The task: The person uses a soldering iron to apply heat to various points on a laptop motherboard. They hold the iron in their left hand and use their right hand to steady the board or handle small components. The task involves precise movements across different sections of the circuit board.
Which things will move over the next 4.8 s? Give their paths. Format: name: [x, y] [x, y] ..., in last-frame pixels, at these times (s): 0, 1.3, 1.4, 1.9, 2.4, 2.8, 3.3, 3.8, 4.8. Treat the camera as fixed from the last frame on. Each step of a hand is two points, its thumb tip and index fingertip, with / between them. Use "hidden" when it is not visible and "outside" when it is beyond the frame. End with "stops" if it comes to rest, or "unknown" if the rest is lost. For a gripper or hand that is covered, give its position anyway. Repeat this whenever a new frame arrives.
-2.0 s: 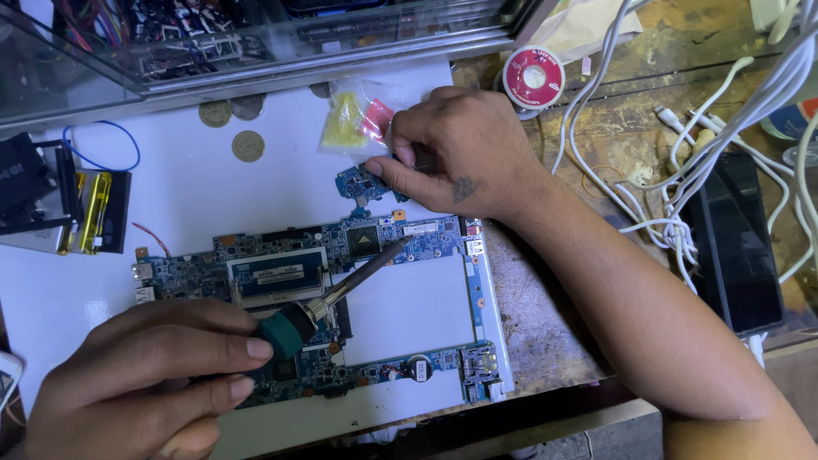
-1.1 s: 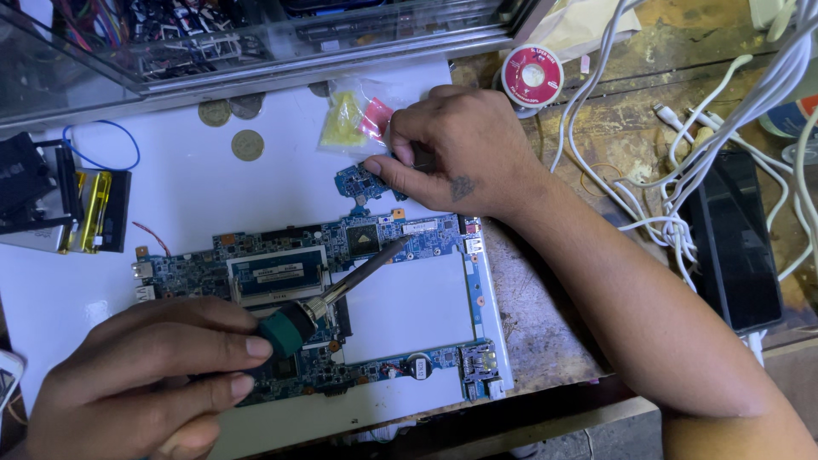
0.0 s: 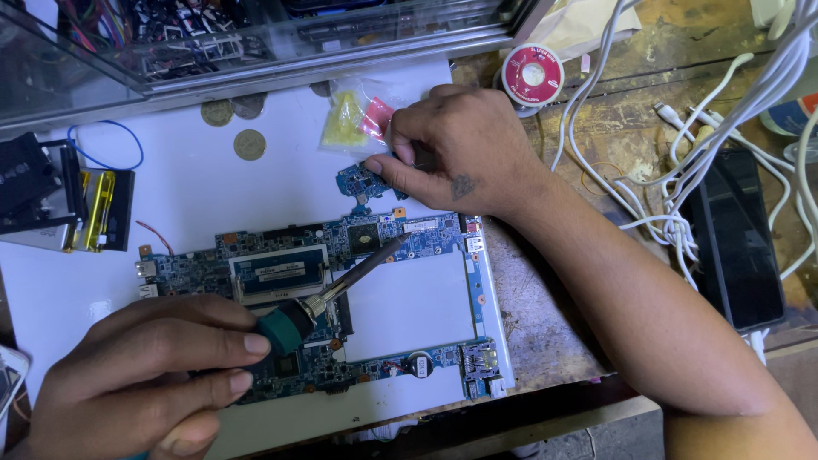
left hand: [243, 412]/[243, 382] [247, 412]/[250, 382] [257, 404]/[255, 377] [233, 398]/[243, 374] [221, 398]/[234, 376] [211, 396]/[225, 372] [205, 392]/[223, 357] [201, 394]/[225, 357] [200, 384]/[227, 351]

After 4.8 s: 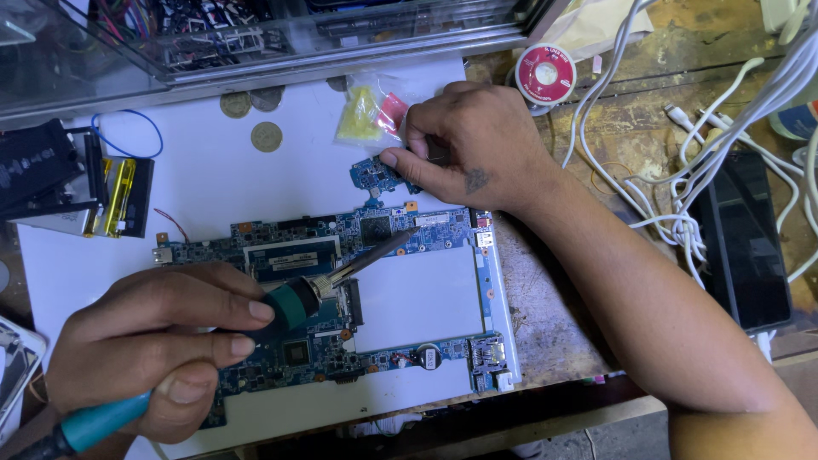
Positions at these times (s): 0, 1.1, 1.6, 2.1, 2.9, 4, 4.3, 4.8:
teal and black soldering iron: [290, 304] [291, 301] [295, 302] [296, 300] [292, 301] [284, 298] [280, 290] [230, 261]
left hand: [212, 367]/[238, 340] [216, 364]/[238, 339] [220, 368]/[243, 338] [220, 359]/[243, 337] [205, 354]/[243, 332] [194, 338]/[229, 322] [180, 322]/[220, 317] [27, 252]/[136, 274]
right hand: [388, 160]/[430, 156] [389, 162]/[431, 158] [389, 162]/[432, 159] [390, 161]/[433, 157] [391, 159]/[435, 160] [396, 156]/[430, 152] [394, 154]/[429, 149] [396, 136]/[436, 146]

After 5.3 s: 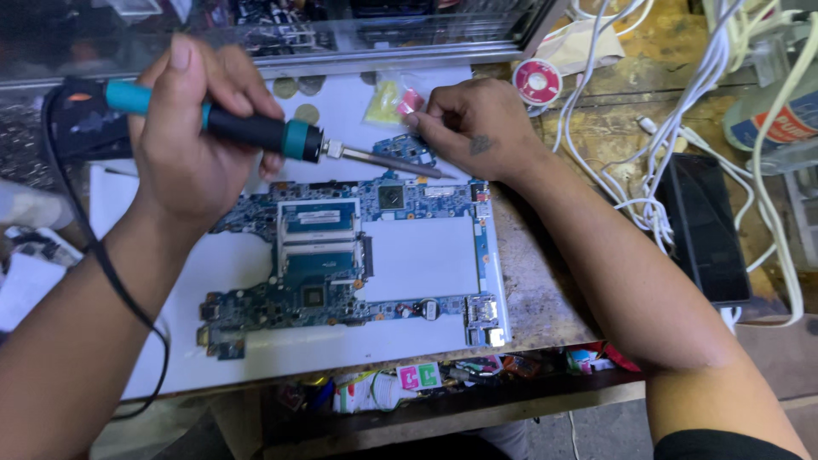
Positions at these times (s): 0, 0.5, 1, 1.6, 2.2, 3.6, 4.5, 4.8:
teal and black soldering iron: [295, 139] [333, 196] [338, 205] [338, 204] [335, 202] [216, 126] [222, 125] [226, 128]
left hand: [174, 51]/[223, 117] [247, 163]/[269, 204] [270, 182]/[284, 213] [273, 177]/[284, 209] [266, 172]/[281, 208] [66, 53]/[140, 114] [76, 58]/[153, 107] [84, 57]/[158, 107]
right hand: [412, 120]/[441, 130] [416, 119]/[441, 131] [416, 122]/[441, 132] [420, 121]/[441, 131] [417, 120]/[441, 131] [419, 114]/[437, 124] [432, 106]/[423, 109] [444, 90]/[453, 75]

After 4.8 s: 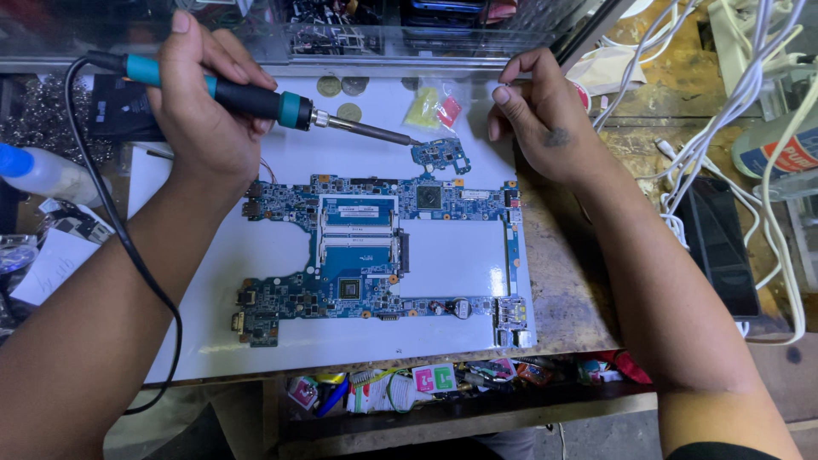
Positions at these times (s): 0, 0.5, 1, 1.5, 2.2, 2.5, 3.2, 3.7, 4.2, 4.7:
teal and black soldering iron: [289, 110] [288, 108] [291, 111] [292, 111] [292, 154] [294, 164] [291, 169] stops
left hand: [172, 27]/[228, 83] [171, 27]/[223, 81] [174, 25]/[227, 82] [176, 29]/[228, 81] [190, 38]/[234, 121] [204, 45]/[240, 123] [205, 50]/[239, 129] [205, 53]/[237, 127] [211, 58]/[243, 128] [205, 47]/[239, 129]
right hand: [495, 93]/[505, 80] [488, 103]/[485, 124] [482, 106]/[466, 98] [489, 94]/[478, 112] [488, 103]/[467, 94] [490, 116]/[475, 95] [464, 145]/[470, 138] [458, 155]/[472, 144] stops

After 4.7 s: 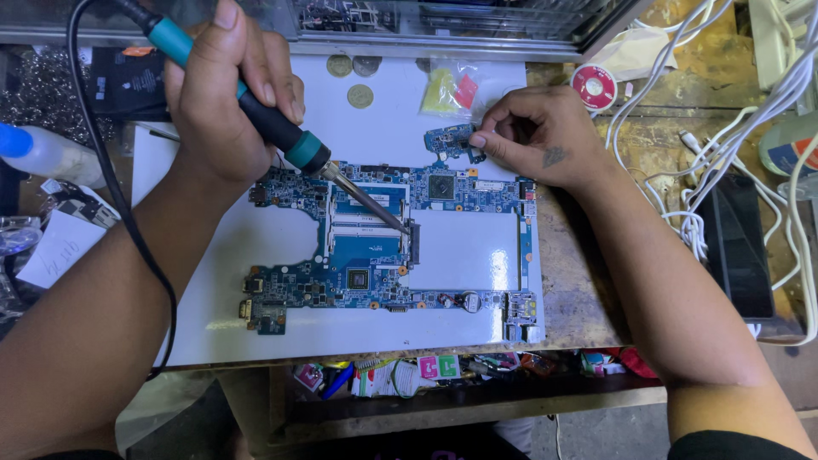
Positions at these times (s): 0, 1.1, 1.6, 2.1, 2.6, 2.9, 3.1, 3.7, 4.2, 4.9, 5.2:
left hand: [217, 12]/[250, 103] [222, 21]/[252, 100] [222, 25]/[251, 103] [226, 32]/[259, 111] [231, 32]/[261, 109] [231, 29]/[261, 111] [231, 34]/[261, 113] [243, 22]/[262, 96] [245, 22]/[262, 92] [238, 27]/[257, 98] [239, 22]/[260, 98]

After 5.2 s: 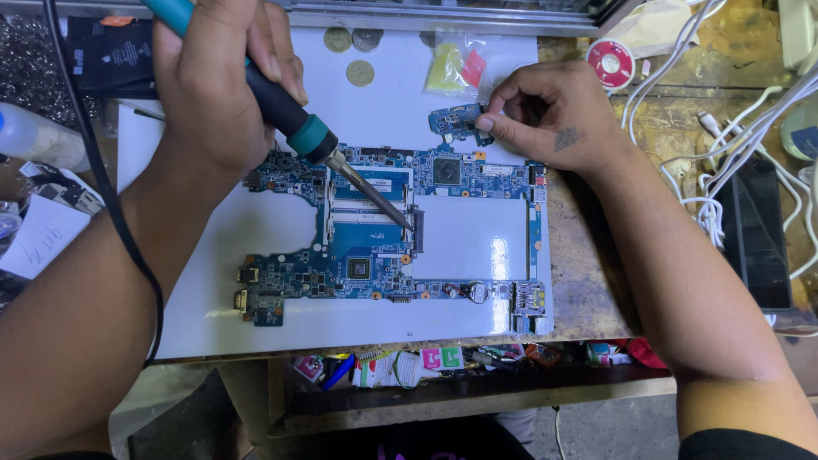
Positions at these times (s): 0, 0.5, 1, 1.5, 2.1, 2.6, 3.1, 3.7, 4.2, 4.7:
teal and black soldering iron: [308, 135] [308, 136] [307, 139] [309, 140] [315, 149] [311, 141] [316, 145] [320, 154] [310, 143] [311, 144]
left hand: outside/[254, 75] outside/[254, 77] outside/[250, 82] outside/[254, 83] [232, 10]/[258, 95] outside/[254, 88] [230, 3]/[259, 92] [244, 2]/[263, 103] [220, 0]/[249, 94] [218, 8]/[243, 97]

